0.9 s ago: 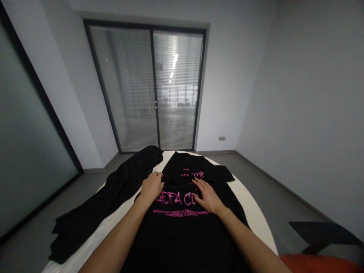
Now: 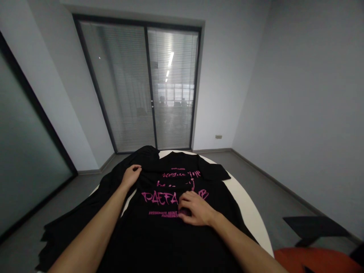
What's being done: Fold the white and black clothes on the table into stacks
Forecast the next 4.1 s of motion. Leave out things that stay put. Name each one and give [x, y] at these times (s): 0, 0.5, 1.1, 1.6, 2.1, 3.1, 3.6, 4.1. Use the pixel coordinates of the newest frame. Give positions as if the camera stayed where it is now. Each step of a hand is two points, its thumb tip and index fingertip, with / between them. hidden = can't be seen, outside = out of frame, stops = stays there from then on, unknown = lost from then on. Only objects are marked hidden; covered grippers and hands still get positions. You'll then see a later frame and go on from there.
black T-shirt with pink lettering: [175, 199] [176, 199] [176, 200] [176, 199] [176, 212] [174, 206] stops
left hand: [139, 169]/[141, 167] [143, 177]/[145, 173] [142, 173]/[140, 167] [143, 177]/[139, 169] [145, 176]/[144, 168] [139, 176]/[133, 167] [137, 197]/[130, 182] unknown
right hand: [180, 217]/[179, 210] [167, 255]/[165, 252] [164, 257]/[156, 243] [158, 249]/[164, 248] outside [224, 189]/[227, 188] [225, 191]/[229, 192] [227, 191]/[232, 193]

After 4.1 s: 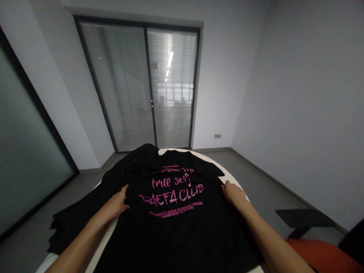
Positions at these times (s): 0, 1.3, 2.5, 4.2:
black T-shirt with pink lettering: [173, 197] [173, 195] [174, 200] [175, 207]
right hand: [223, 185]/[227, 186] [198, 200]/[194, 191] [213, 222]/[208, 222] [209, 143]/[207, 144]

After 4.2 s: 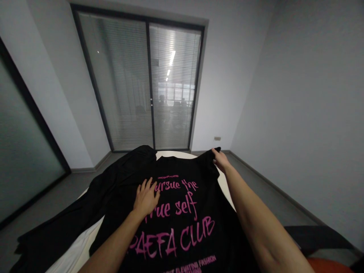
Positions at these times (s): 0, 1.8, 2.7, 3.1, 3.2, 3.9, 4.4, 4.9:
left hand: [158, 191]/[157, 183] [158, 190]/[157, 182] [151, 185]/[151, 177] [140, 162]/[139, 161] [134, 158]/[132, 157] [133, 157]/[131, 157] [140, 157]/[136, 155] [141, 170]/[148, 164]
right hand: [212, 149]/[210, 150] [209, 164]/[210, 157] [186, 176]/[190, 170] [188, 177]/[189, 173] [188, 177]/[189, 173] [187, 177]/[188, 174] [185, 178]/[187, 173] [194, 177]/[195, 174]

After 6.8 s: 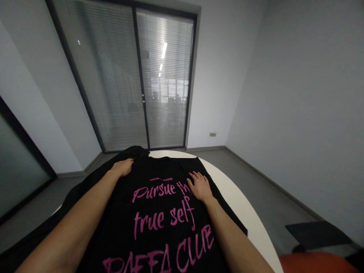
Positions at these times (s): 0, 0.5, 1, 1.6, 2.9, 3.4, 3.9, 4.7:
black T-shirt with pink lettering: [163, 233] [163, 233] [168, 235] [166, 233] [160, 239] stops
left hand: [131, 166]/[135, 163] [144, 164]/[142, 157] [167, 196]/[161, 183] [166, 197]/[160, 184] stops
right hand: [188, 179]/[190, 174] [185, 181]/[189, 173] [187, 181]/[188, 174] [205, 173]/[205, 177] [167, 184]/[169, 180] [163, 183]/[168, 178] [163, 184]/[166, 178] [182, 180]/[182, 173]

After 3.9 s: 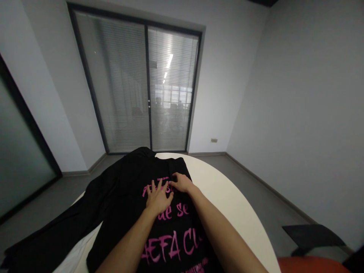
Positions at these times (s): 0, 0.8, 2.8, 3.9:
black T-shirt with pink lettering: [168, 228] [165, 229] [175, 226] [166, 223]
right hand: [171, 181]/[173, 176] [188, 179]/[187, 172] [233, 244]/[221, 226] [204, 205]/[208, 209]

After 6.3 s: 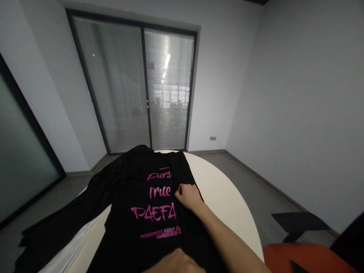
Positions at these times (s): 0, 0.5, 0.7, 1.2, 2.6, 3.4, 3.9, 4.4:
black T-shirt with pink lettering: [159, 210] [159, 209] [160, 209] [159, 208] [168, 209] [167, 208] [166, 204] [168, 203]
left hand: outside [174, 257]/[173, 246] [174, 267]/[174, 252] [132, 179]/[130, 175] [162, 190]/[164, 181] [157, 198]/[160, 192] [154, 199]/[160, 187] [151, 206]/[162, 192]
right hand: [176, 190]/[179, 193] [177, 199]/[177, 186] [174, 203]/[175, 186] [174, 203]/[175, 186] [174, 203]/[175, 186] [156, 176]/[153, 175] [159, 160]/[159, 153] [161, 163]/[163, 154]

